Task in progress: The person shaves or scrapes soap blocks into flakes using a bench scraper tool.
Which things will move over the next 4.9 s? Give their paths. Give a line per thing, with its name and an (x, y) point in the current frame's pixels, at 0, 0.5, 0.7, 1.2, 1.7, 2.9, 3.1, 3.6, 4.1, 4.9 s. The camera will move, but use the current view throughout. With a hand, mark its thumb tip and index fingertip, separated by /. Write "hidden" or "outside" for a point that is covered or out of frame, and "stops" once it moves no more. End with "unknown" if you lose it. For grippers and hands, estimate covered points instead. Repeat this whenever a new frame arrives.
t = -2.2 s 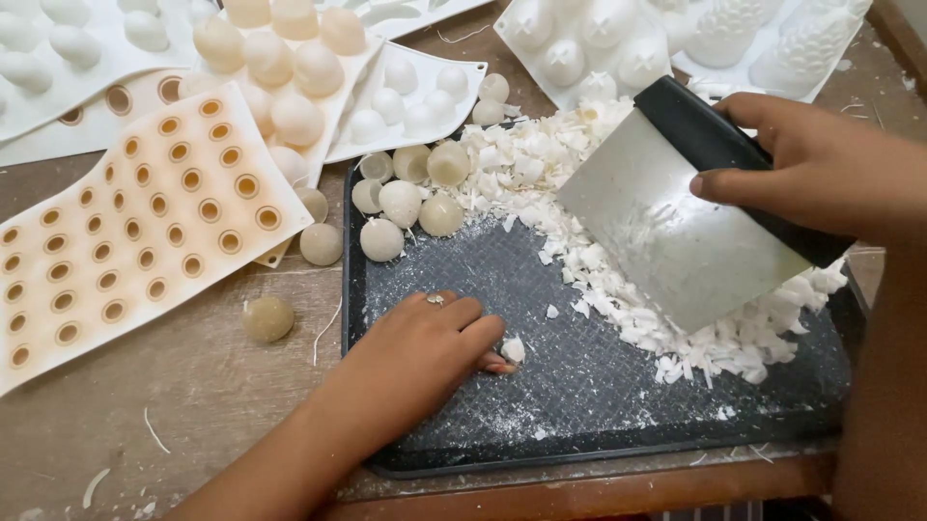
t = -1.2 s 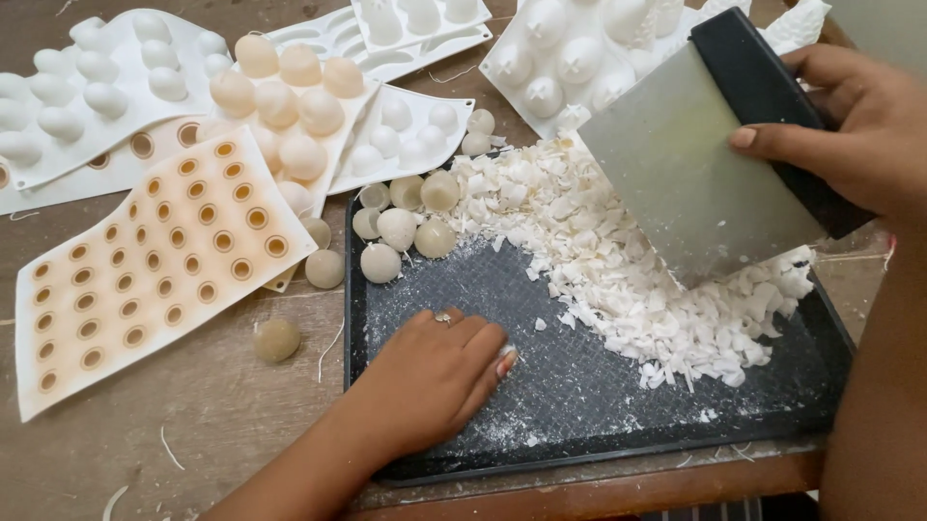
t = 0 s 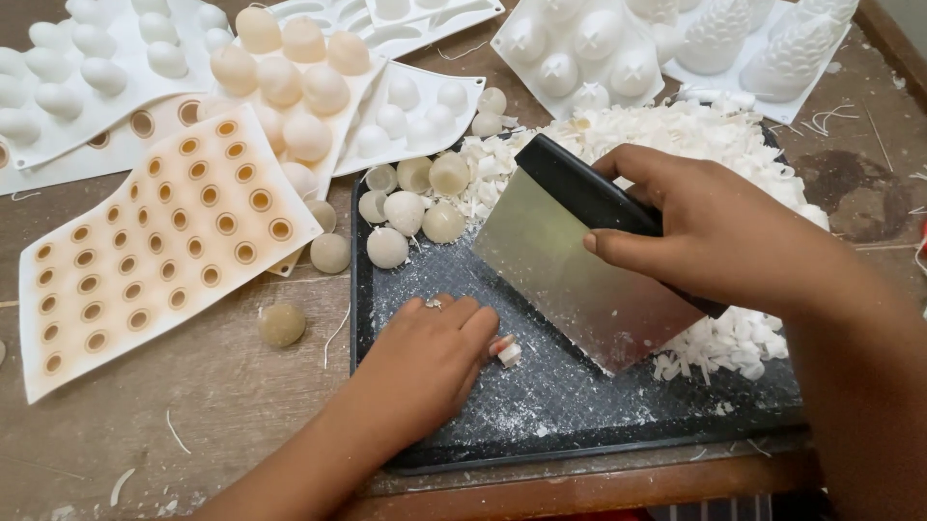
metal bench scraper with black handle: (591, 253) (579, 265) (566, 282) (555, 292) (546, 297) (552, 298) (545, 302) (581, 272) (564, 286) (554, 290)
left hand: (499, 346)/(481, 341) (500, 348)/(487, 349) (500, 348)/(487, 349) (490, 356)/(487, 353) (504, 354)/(497, 352) (501, 357)/(494, 357) (506, 363)/(498, 358) (497, 351)/(480, 355) (495, 371)/(466, 365) (506, 362)/(469, 327)
right hand: (581, 249)/(597, 194) (577, 259)/(588, 210) (581, 279)/(587, 220) (560, 290)/(578, 237) (545, 297)/(566, 247) (555, 303)/(579, 257) (543, 310)/(571, 263) (601, 274)/(623, 232) (586, 291)/(599, 232) (566, 300)/(585, 235)

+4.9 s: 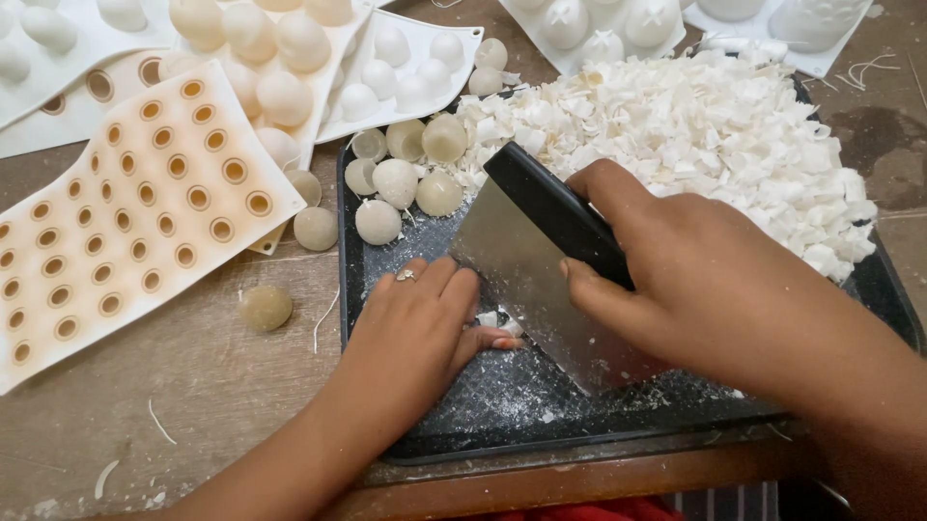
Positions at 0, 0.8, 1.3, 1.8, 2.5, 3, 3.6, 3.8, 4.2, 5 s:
metal bench scraper with black handle: (556, 265) (529, 269) (510, 267) (538, 255) (541, 254) (522, 261) (516, 263) (513, 265) (503, 270) (635, 215)
left hand: (506, 341)/(465, 305) (510, 339)/(467, 308) (510, 340)/(468, 312) (497, 334)/(468, 310) (502, 338)/(467, 308) (492, 335)/(469, 312) (504, 337)/(468, 311) (507, 339)/(465, 311) (510, 339)/(467, 309) (486, 335)/(471, 317)
right hand: (569, 277)/(592, 204) (554, 282)/(573, 220) (535, 276)/(549, 221) (558, 269)/(579, 207) (556, 263)/(585, 199) (552, 282)/(572, 218) (544, 278)/(561, 201) (536, 280)/(561, 222) (530, 278)/(546, 232) (638, 200)/(647, 146)

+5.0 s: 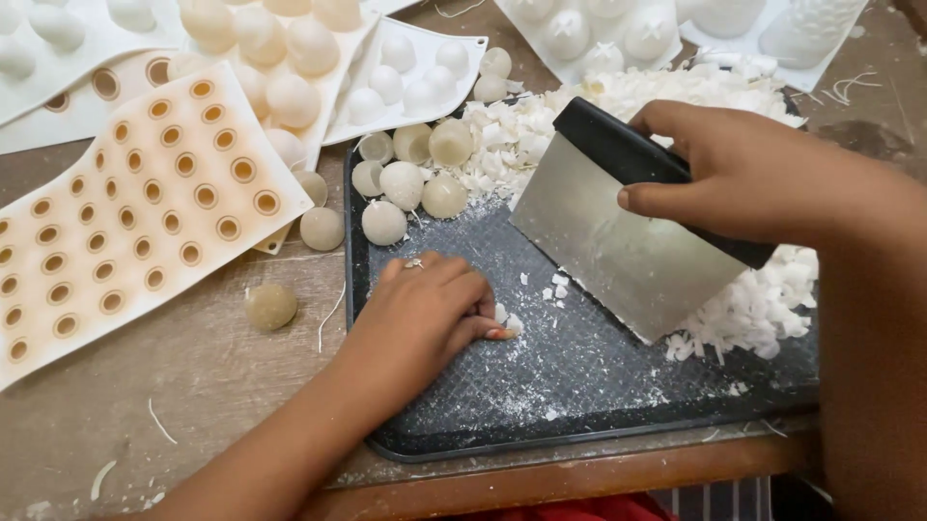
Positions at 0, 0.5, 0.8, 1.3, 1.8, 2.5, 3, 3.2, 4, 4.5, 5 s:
metal bench scraper with black handle: (633, 220) (781, 135) (554, 331) (664, 215) (852, 65) (793, 31) (781, 23) (771, 18) (667, 86) (607, 170) (593, 206)
round beige soap ball: (269, 307) (269, 307) (269, 307) (269, 307) (269, 307) (269, 307) (269, 307) (329, 293) (485, 292) (508, 282) (525, 279)
left hand: (493, 333)/(479, 315) (447, 265)/(420, 259) (393, 235)/(386, 235) (396, 218)/(371, 230) (391, 214)/(389, 221) (319, 200)/(313, 215) (347, 273)/(314, 274) (359, 304)/(322, 284) (469, 289)/(454, 278) (508, 271)/(499, 261) (510, 281)/(497, 271)
right hand: (636, 205)/(642, 157) (793, 112)/(830, 57) (534, 313)/(521, 247) (653, 190)/(667, 132) (905, 38)/outside (827, 24)/outside (813, 19)/outside (805, 15)/outside (687, 88)/(727, 18) (619, 163)/(634, 113) (605, 203)/(623, 163)

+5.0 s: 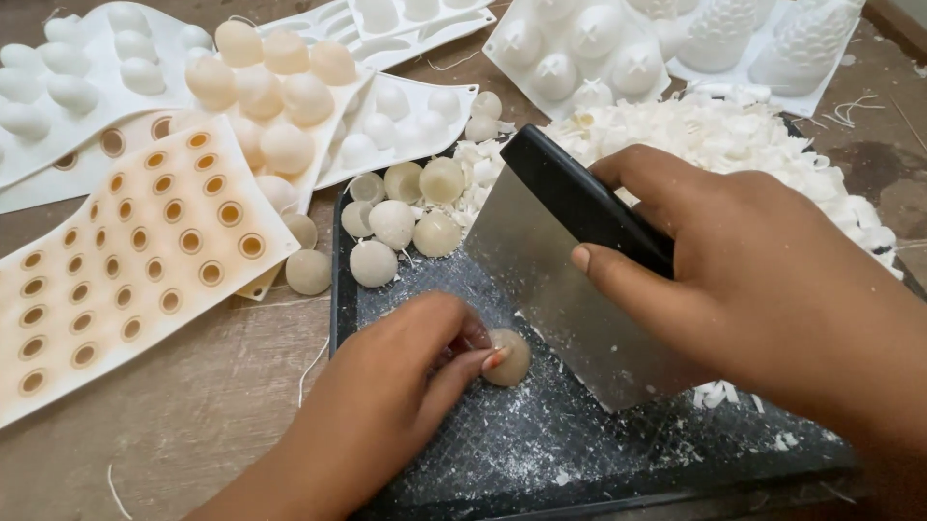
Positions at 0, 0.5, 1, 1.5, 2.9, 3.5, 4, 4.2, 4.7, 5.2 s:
metal bench scraper with black handle: (579, 268) (564, 274) (561, 272) (514, 271) (492, 310) (504, 298) (671, 222) (714, 203) (633, 265) (593, 288)
round beige soap ball: (504, 356) (495, 334) (491, 334) (508, 353) outside outside (471, 508) (502, 452) (532, 366) (516, 339)
left hand: (484, 361)/(468, 349) (512, 393)/(455, 357) (512, 379)/(480, 359) (489, 379)/(481, 356) (480, 395)/(486, 372) (470, 397)/(487, 367) (495, 393)/(466, 375) (497, 392)/(473, 365) (503, 385)/(472, 371) (517, 379)/(477, 371)
right hand: (593, 265)/(612, 218) (572, 279)/(590, 220) (576, 284)/(591, 228) (528, 291)/(546, 228) (488, 290)/(513, 235) (494, 274)/(513, 213) (656, 183)/(660, 151) (708, 166)/(724, 122) (624, 251)/(626, 162) (591, 290)/(601, 195)

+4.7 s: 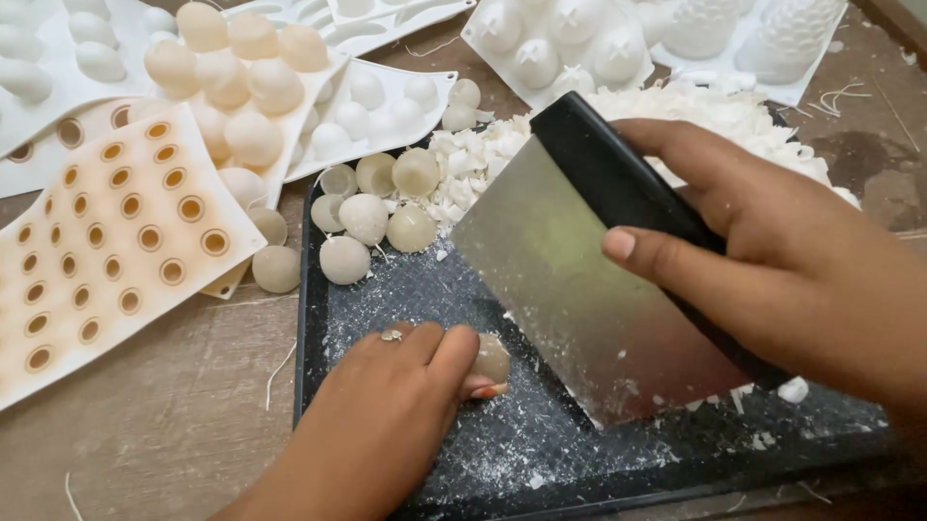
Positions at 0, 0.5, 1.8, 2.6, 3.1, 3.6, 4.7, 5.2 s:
metal bench scraper with black handle: (611, 260) (572, 285) (484, 295) (645, 222) (710, 178) (568, 280) (527, 275) (515, 274)
round beige soap ball: (485, 362) (491, 357) (489, 372) (493, 369) (493, 363) (504, 368) stops
left hand: (483, 383)/(451, 370) (496, 378)/(456, 370) (479, 382)/(464, 366) (497, 391)/(463, 375) (491, 384)/(461, 374) (494, 385)/(467, 377) (508, 386)/(475, 369) (497, 385)/(476, 369)
right hand: (601, 247)/(604, 158) (570, 286)/(580, 190) (473, 306)/(478, 208) (634, 201)/(638, 121) (720, 129)/(708, 39) (560, 279)/(543, 173) (542, 296)/(538, 190) (534, 293)/(528, 206)

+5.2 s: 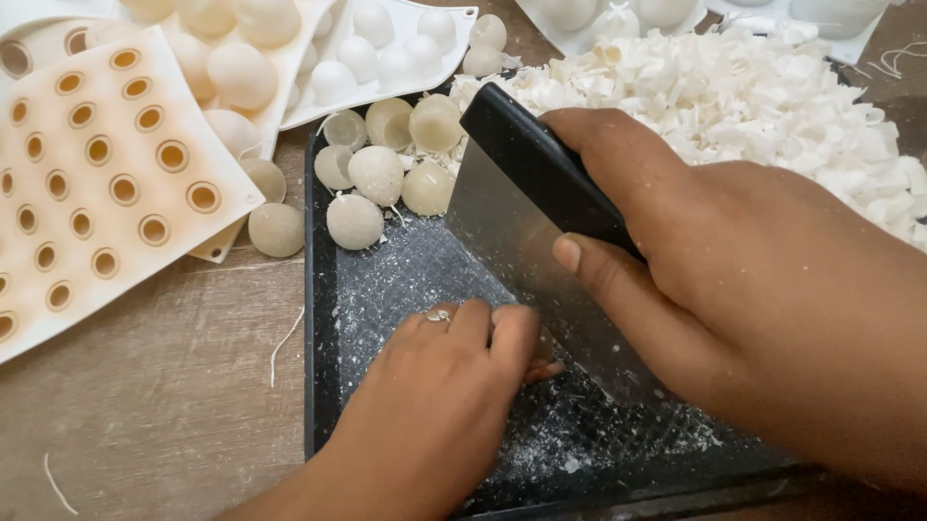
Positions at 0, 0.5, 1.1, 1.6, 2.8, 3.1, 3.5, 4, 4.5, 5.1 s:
metal bench scraper with black handle: (553, 243) (534, 235) (544, 227) (535, 216) (733, 155) (721, 151) (622, 242) (571, 264) (538, 255) (523, 244)
left hand: (525, 366)/(501, 349) (527, 363)/(503, 349) (516, 367)/(497, 355) (513, 358)/(504, 347) (520, 373)/(494, 365) (516, 374)/(484, 365) (525, 377)/(486, 366) (517, 376)/(497, 363) (508, 374)/(498, 360) (521, 387)/(499, 365)
right hand: (578, 267)/(570, 162) (549, 255)/(546, 140) (540, 242)/(552, 127) (534, 217)/(539, 88) (724, 132)/(721, 39) (726, 125)/(722, 32) (616, 235)/(601, 114) (588, 282)/(580, 158) (558, 285)/(551, 149) (499, 226)/(500, 140)

